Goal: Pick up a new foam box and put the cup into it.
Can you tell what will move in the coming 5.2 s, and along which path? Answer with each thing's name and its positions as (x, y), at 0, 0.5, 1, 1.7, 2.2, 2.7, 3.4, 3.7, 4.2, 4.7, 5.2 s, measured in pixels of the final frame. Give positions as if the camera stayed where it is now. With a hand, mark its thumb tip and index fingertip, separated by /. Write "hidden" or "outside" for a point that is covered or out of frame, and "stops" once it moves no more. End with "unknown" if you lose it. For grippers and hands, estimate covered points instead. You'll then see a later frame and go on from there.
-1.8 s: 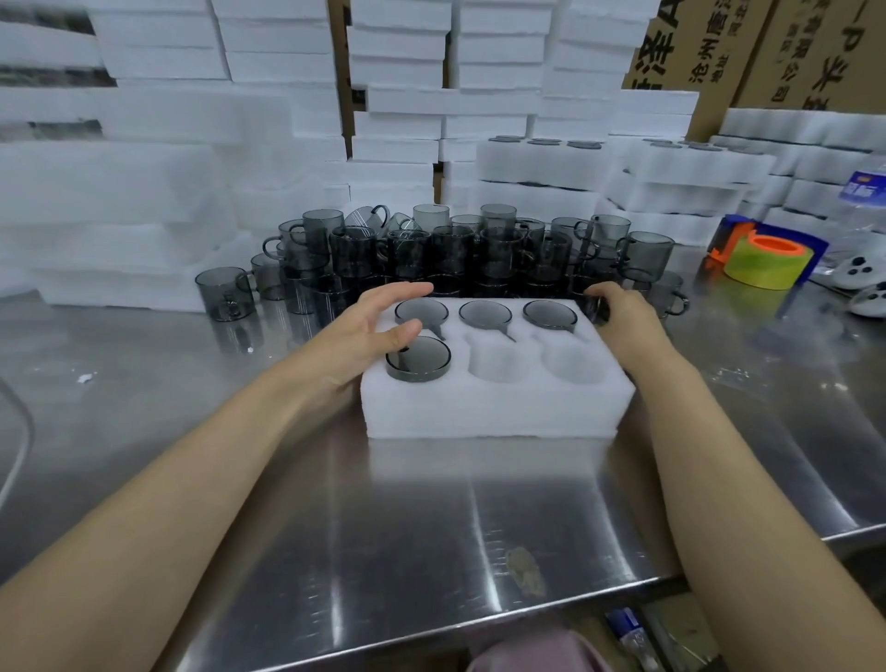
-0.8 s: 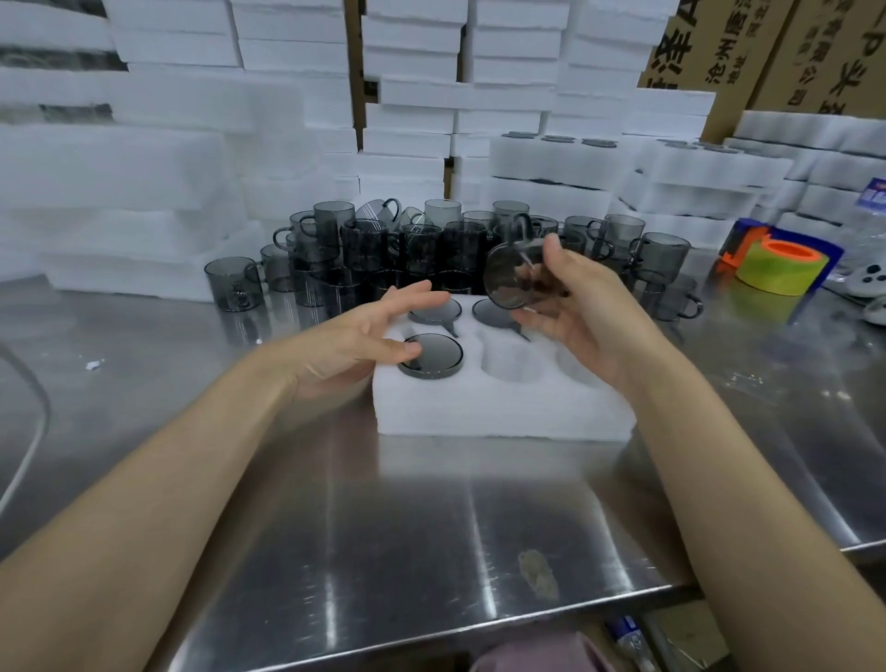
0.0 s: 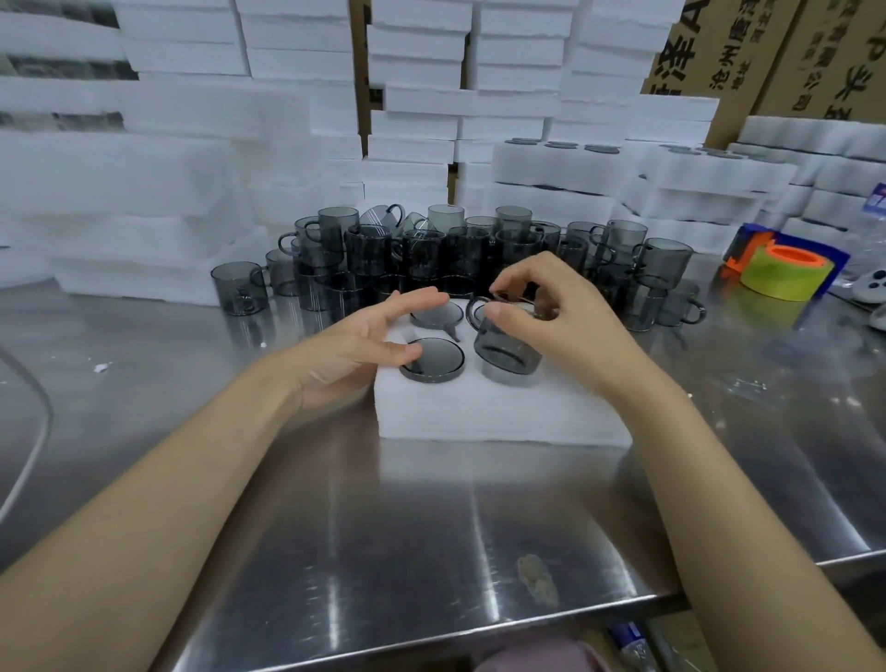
white foam tray: (507, 374) (507, 374) (504, 374) (480, 353) stops
smoky glass mug: (507, 338) (497, 344) (501, 356) (485, 345) (484, 350) (488, 341) stops
smoky glass mug: hidden hidden hidden hidden hidden hidden (566, 255) (566, 255) (566, 255) (574, 254) (558, 237)
left hand: (421, 362)/(450, 306) (419, 362)/(450, 307) (418, 362)/(459, 322) (395, 341)/(430, 304) (397, 341)/(433, 297) (396, 338)/(428, 296) (395, 339)/(428, 309) stops
right hand: (487, 307)/(492, 295) (469, 343)/(465, 327) (459, 355)/(452, 312) (430, 283)/(430, 313) (415, 296)/(415, 296) (478, 297)/(458, 278) (504, 333)/(459, 294) (502, 334)/(458, 305) (578, 276)/(552, 232) (577, 280)/(579, 233) (550, 223)/(581, 255)

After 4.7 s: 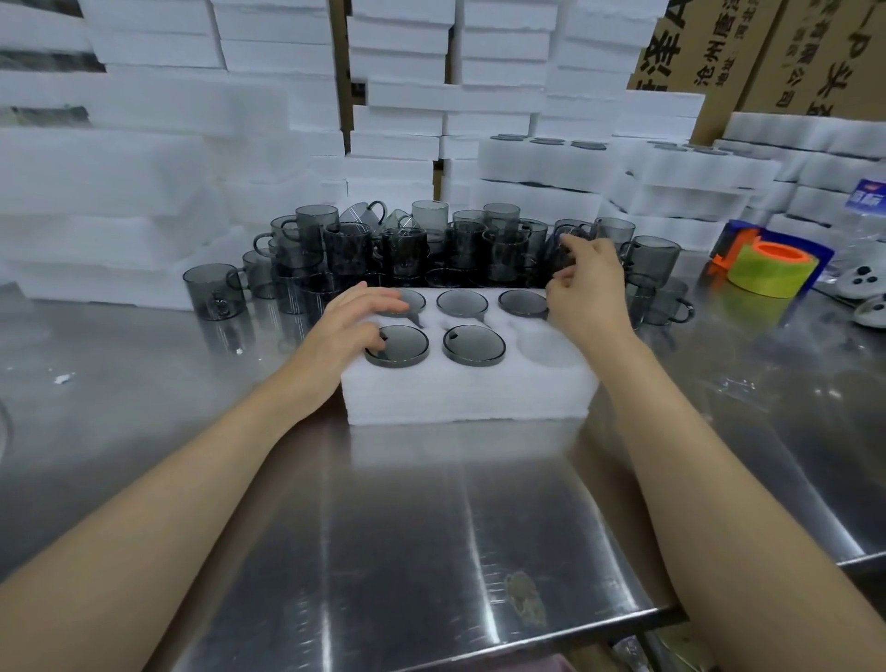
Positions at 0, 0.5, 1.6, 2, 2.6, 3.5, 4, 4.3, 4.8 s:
white foam tray: (468, 358) (468, 358) (468, 358) (468, 358) (468, 358) (459, 301) (456, 298) stops
smoky glass mug: (561, 254) (543, 237) (550, 331) (547, 333) (546, 338) (545, 346) (538, 338) stops
left hand: (375, 345)/(414, 314) (375, 345)/(413, 315) (376, 344)/(413, 316) (374, 340)/(412, 314) (380, 342)/(410, 302) (398, 333)/(346, 288) (422, 345)/(345, 281) (418, 342)/(346, 283) (406, 301)/(385, 293)
right hand: (564, 279)/(566, 231) (535, 222)/(568, 255) (512, 311)/(531, 297) (517, 284)/(526, 286) (483, 325)/(491, 292) (509, 336)/(570, 240) (498, 339)/(558, 240) (503, 345)/(552, 250) (502, 317)/(530, 269)

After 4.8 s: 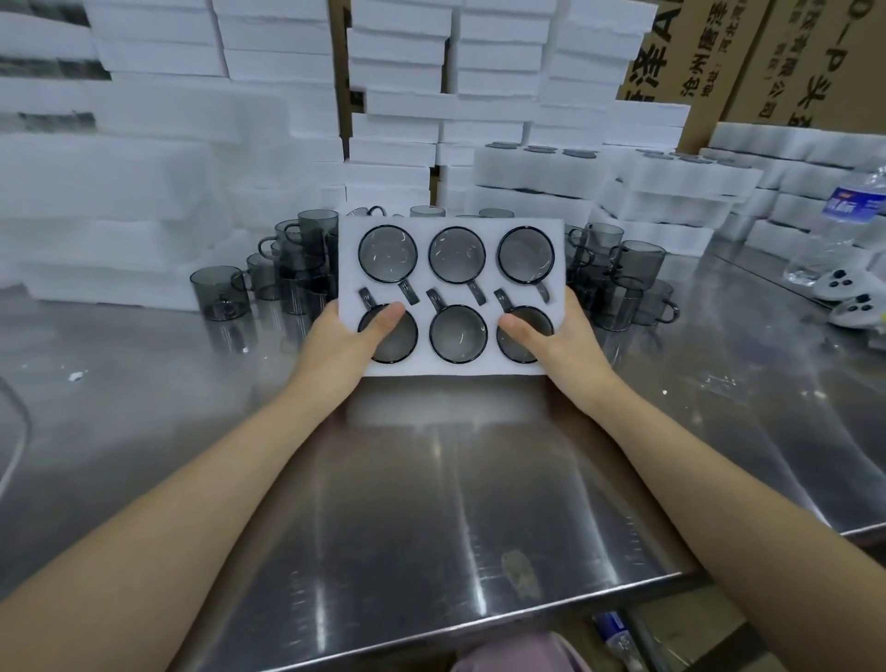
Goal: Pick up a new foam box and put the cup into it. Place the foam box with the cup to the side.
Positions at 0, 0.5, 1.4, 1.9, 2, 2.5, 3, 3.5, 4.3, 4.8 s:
white foam tray: (453, 295) (440, 270) (532, 123) (545, 125) stops
white foam tray: hidden hidden (382, 165) (382, 165) (382, 165) (382, 165) (390, 153) (375, 16) (440, 361) (450, 351)
smoky glass mug: (458, 334) (439, 301) hidden hidden hidden hidden hidden hidden hidden hidden
smoky glass mug: (525, 334) (515, 286) hidden hidden hidden hidden hidden hidden hidden hidden
smoky glass mug: hidden hidden hidden hidden hidden hidden hidden hidden (559, 236) (525, 244)
left hand: (407, 301)/(386, 294) (352, 271)/(373, 282) (405, 291)/(441, 345) (404, 287)/(439, 341) (403, 285)/(439, 342) (406, 288)/(437, 345) (410, 292)/(438, 342) (342, 273)/(398, 302) (338, 335)/(352, 288) (360, 323)/(351, 281)
right hand: (498, 317)/(524, 272) (514, 339)/(521, 280) (576, 125)/(593, 112) (578, 137)/(574, 99) (511, 121)/(492, 93) (400, 177)/(425, 229) (426, 149)/(433, 169) (472, 120)/(475, 100) (554, 245)/(529, 258) (504, 249)/(509, 245)

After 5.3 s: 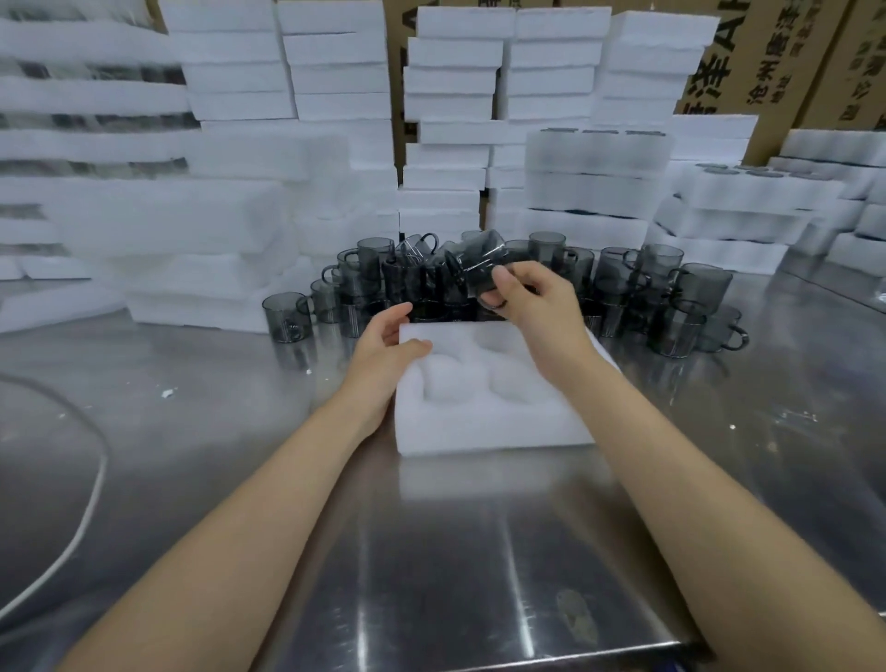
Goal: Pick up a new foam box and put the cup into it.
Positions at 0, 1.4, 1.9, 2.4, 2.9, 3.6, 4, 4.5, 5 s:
white foam tray: (501, 385) (510, 386) (510, 386) (510, 386) (510, 386) (518, 380) stops
smoky glass mug: (479, 263) (440, 323) (439, 325) (440, 335) (441, 337) (454, 337) stops
smoky glass mug: hidden (508, 274) (508, 274) (508, 274) (508, 274) (508, 274) (502, 283) (508, 286) (524, 288)
left hand: (428, 344)/(414, 304) (406, 315)/(429, 317) (409, 306)/(433, 318) (419, 314)/(424, 310) (421, 331)/(426, 313) (438, 333)/(430, 301) (437, 333)/(435, 307) (438, 334)/(437, 311) (438, 333)/(441, 314)
right hand: (495, 274)/(492, 280) (451, 328)/(442, 319) (457, 320)/(449, 316) (443, 333)/(465, 343) (457, 323)/(463, 339) (521, 299)/(512, 254) (521, 293)/(517, 274) (511, 288)/(527, 297) (518, 269)/(506, 297)

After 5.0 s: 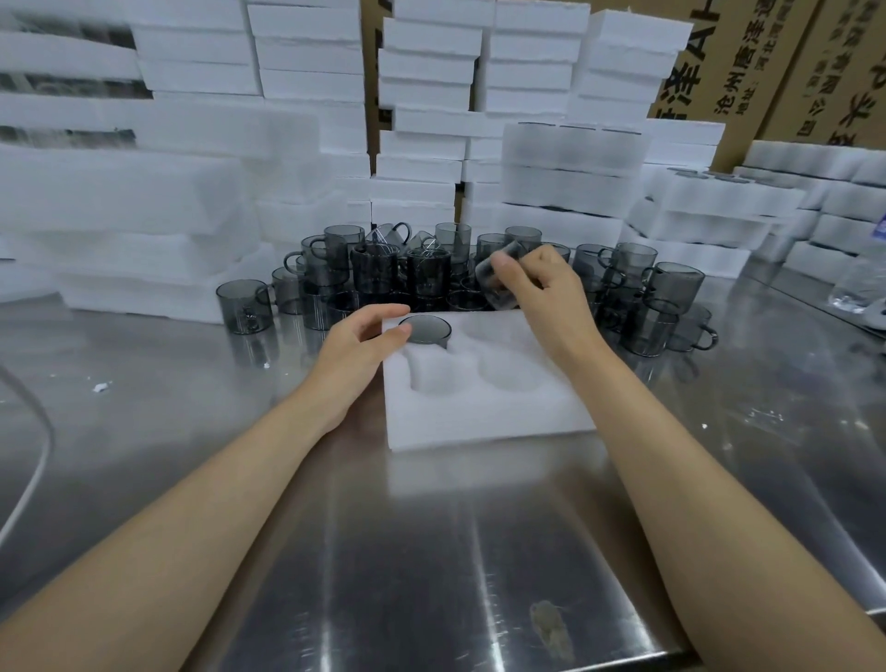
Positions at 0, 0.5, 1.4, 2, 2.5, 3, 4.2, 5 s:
smoky glass mug: (501, 276) (493, 285) (482, 329) hidden hidden (487, 328) stops
smoky glass mug: (429, 273) (429, 273) (429, 273) (429, 273) (421, 275) (499, 212) (539, 259) (549, 308)
right hand: (494, 259)/(482, 288) (495, 284)/(487, 267) (455, 340)/(460, 295) (454, 323)/(460, 313) (421, 269)/(421, 249) (504, 239)/(516, 242) (544, 244)/(562, 251) (534, 275)/(538, 253)

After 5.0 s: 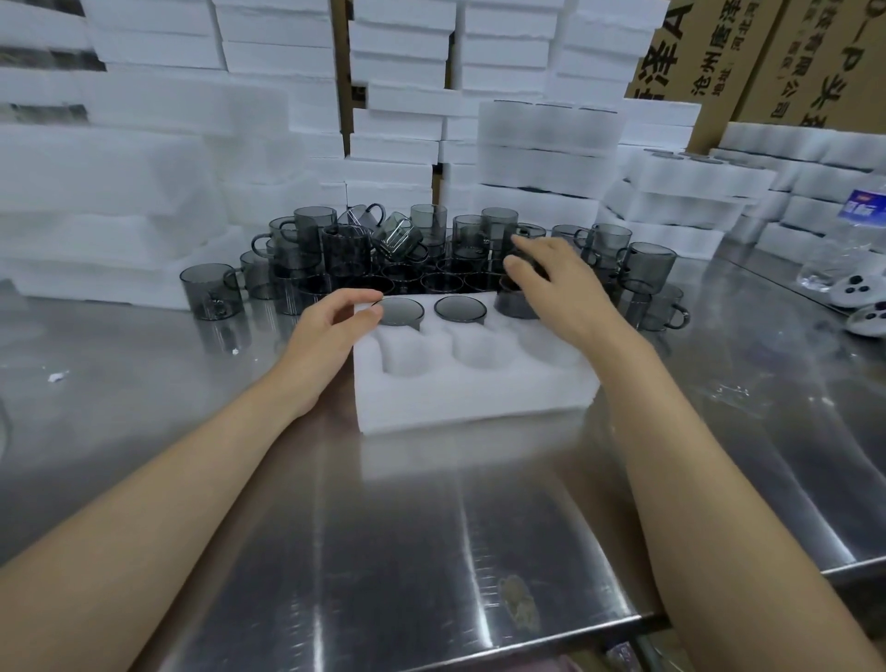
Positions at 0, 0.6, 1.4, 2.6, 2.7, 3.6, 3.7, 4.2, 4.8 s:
smoky glass mug: (522, 288) (520, 296) (518, 306) stops
smoky glass mug: (345, 251) (345, 251) (350, 232) (401, 339) (402, 338) (394, 349) (389, 356) stops
left hand: (380, 306)/(387, 293) (380, 306)/(387, 293) (379, 305)/(386, 293) (365, 305)/(373, 279) (363, 306)/(374, 280) (309, 306)/(322, 271) (301, 303)/(307, 268) (317, 270)/(320, 259) (308, 268)/(327, 260)
right hand: (506, 255)/(512, 233) (481, 289)/(495, 273) (355, 228)/(368, 226) (397, 317)/(419, 324) (405, 324)/(434, 326) (370, 325)/(357, 313) (360, 333)/(351, 327) (348, 363)/(356, 306) (346, 362)/(355, 311)

